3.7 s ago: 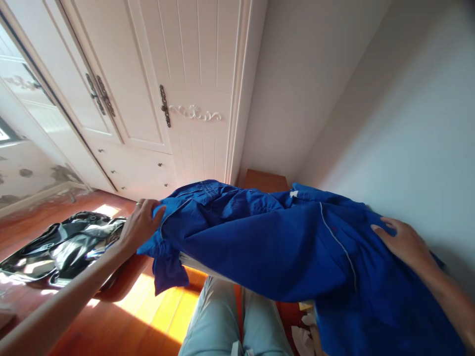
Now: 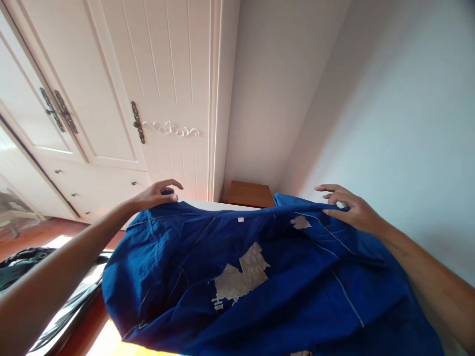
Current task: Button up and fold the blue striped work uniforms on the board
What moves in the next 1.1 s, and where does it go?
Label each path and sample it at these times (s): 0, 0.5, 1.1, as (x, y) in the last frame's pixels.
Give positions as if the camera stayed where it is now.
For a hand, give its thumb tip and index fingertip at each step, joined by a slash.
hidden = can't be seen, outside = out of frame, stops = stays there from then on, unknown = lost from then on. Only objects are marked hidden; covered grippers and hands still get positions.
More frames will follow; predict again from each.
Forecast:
dark blue work jacket with white patch: (249, 277) (252, 291) (232, 263)
left hand: (179, 198)/(183, 195) (176, 235)/(170, 236) (192, 165)/(189, 165)
right hand: (324, 209)/(335, 212) (340, 204)/(337, 186) (281, 185)/(279, 184)

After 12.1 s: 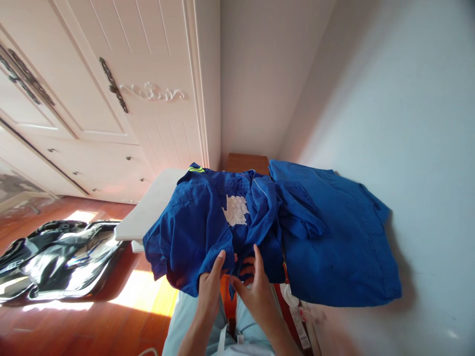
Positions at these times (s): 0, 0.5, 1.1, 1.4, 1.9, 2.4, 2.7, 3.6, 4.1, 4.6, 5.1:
left hand: (223, 255)/(229, 256) (227, 264)/(225, 277) (228, 274)/(223, 263) (226, 276)/(222, 267) (226, 275)/(225, 270) (229, 267)/(228, 261) (232, 264)/(234, 262) (235, 279)/(239, 260) (235, 265)/(237, 262) (232, 267)/(238, 262) (229, 269)/(237, 262)
right hand: (233, 275)/(254, 245) (248, 272)/(247, 267) (248, 280)/(253, 252) (243, 272)/(243, 260) (240, 261)/(243, 261) (237, 268)/(240, 255) (238, 274)/(241, 254) (239, 264)/(235, 258) (242, 264)/(239, 255) (245, 270)/(239, 257) (245, 270)/(236, 258)

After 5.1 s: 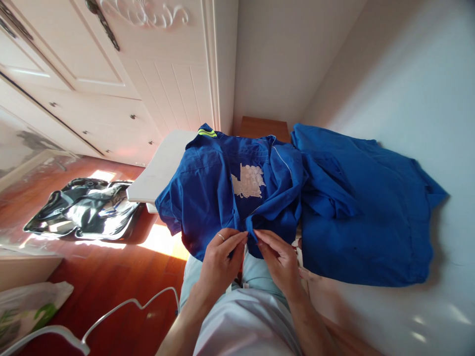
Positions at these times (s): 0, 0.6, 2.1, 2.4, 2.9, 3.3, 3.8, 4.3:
left hand: (244, 241)/(252, 235) (243, 238)/(250, 234) (241, 235)/(240, 233) (237, 234)/(238, 232) (237, 232)/(234, 232) (234, 233)/(226, 238) (238, 234)/(234, 237) (243, 232)/(243, 226)
right hand: (259, 243)/(252, 231) (252, 237)/(245, 228) (252, 235)/(245, 238) (249, 236)/(243, 237) (247, 232)/(241, 232) (245, 234)/(241, 233) (244, 244)/(242, 240) (251, 237)/(247, 238)

